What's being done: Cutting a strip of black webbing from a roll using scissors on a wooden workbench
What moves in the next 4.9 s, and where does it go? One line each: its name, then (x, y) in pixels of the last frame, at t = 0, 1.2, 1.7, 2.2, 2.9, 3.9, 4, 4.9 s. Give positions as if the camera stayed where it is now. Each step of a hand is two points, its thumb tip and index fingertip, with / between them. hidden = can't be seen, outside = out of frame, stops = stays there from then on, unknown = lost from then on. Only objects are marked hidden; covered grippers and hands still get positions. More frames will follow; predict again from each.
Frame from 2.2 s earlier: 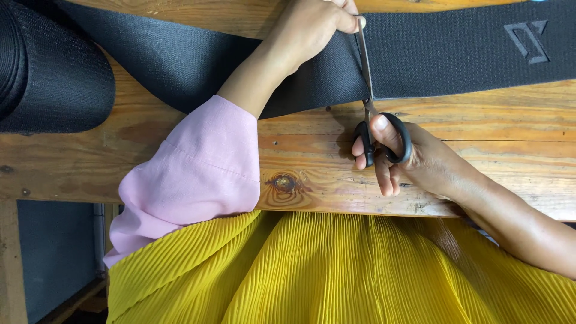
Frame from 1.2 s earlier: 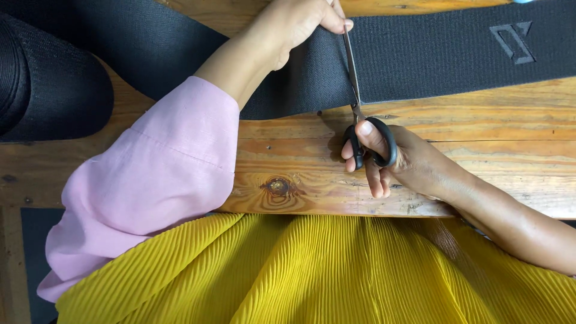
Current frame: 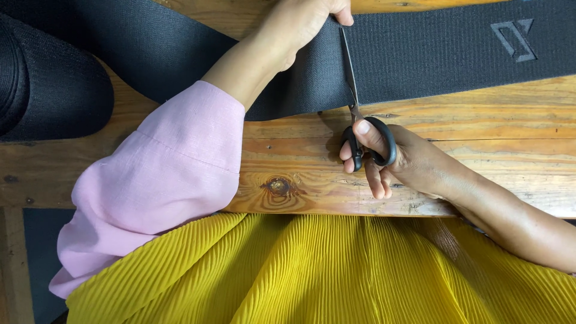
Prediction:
left hand: (349, 23)/(325, 12) (355, 19)/(335, 10) (356, 14)/(342, 11) (354, 14)/(341, 9) (355, 11)/(345, 9) (359, 10)/(337, 6) (358, 9)/(342, 7) (355, 10)/(346, 7)
right hand: (360, 122)/(342, 158) (367, 119)/(348, 157) (364, 118)/(347, 155) (361, 116)/(342, 154) (363, 106)/(340, 145) (361, 109)/(344, 148) (360, 110)/(345, 147) (357, 117)/(347, 152)

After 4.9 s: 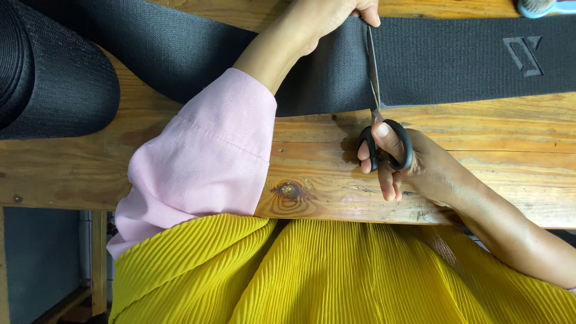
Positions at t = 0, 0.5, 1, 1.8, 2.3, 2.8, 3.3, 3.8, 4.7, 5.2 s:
right hand: (377, 126)/(361, 160) (378, 124)/(359, 158) (379, 118)/(357, 152) (376, 120)/(360, 152) (375, 123)/(361, 153) (378, 117)/(357, 151) (374, 114)/(357, 149) (375, 114)/(358, 149) (378, 113)/(356, 147) (377, 110)/(355, 146)

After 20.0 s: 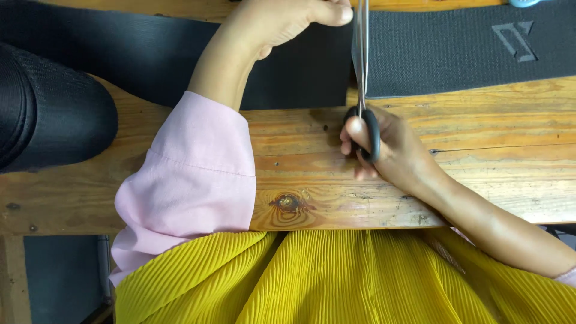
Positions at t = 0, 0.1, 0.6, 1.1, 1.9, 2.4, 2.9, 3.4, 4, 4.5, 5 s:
black-handled scissors: (362, 99) (365, 108) (419, 133) (445, 149) (470, 176) stops
roll of black webbing: (51, 110) (51, 110) (51, 110) (51, 110) (51, 110) (51, 110) (51, 110) (40, 99) (120, 22) stops
black webbing strip with logo: (481, 49) (481, 49) (481, 49) (481, 49) (481, 49) (481, 49) (481, 49) (481, 49) (481, 49) (435, 63) (393, 55)
roll of clear tape: hidden hidden outside outside outside outside outside outside outside outside (566, 27)
left hand: (345, 10)/(340, 14) (341, 12)/(342, 8) (332, 27)/(337, 16) (318, 62)/(327, 41) (327, 70)/(328, 36) (385, 83)/(367, 75) (114, 123)/(94, 58) (164, 127)/(85, 20) (389, 71)/(368, 6) (329, 77)/(317, 27) (285, 55)/(298, 34)
right hand: (349, 122)/(349, 141) (356, 152)/(364, 152) (439, 153)/(443, 115) (465, 163)/(456, 129) (455, 105)/(459, 49) (457, 99)/(463, 50) (451, 96)/(458, 48) (450, 94)/(458, 49) (441, 97)/(452, 51) (417, 128)/(413, 90) (538, 62)/outside

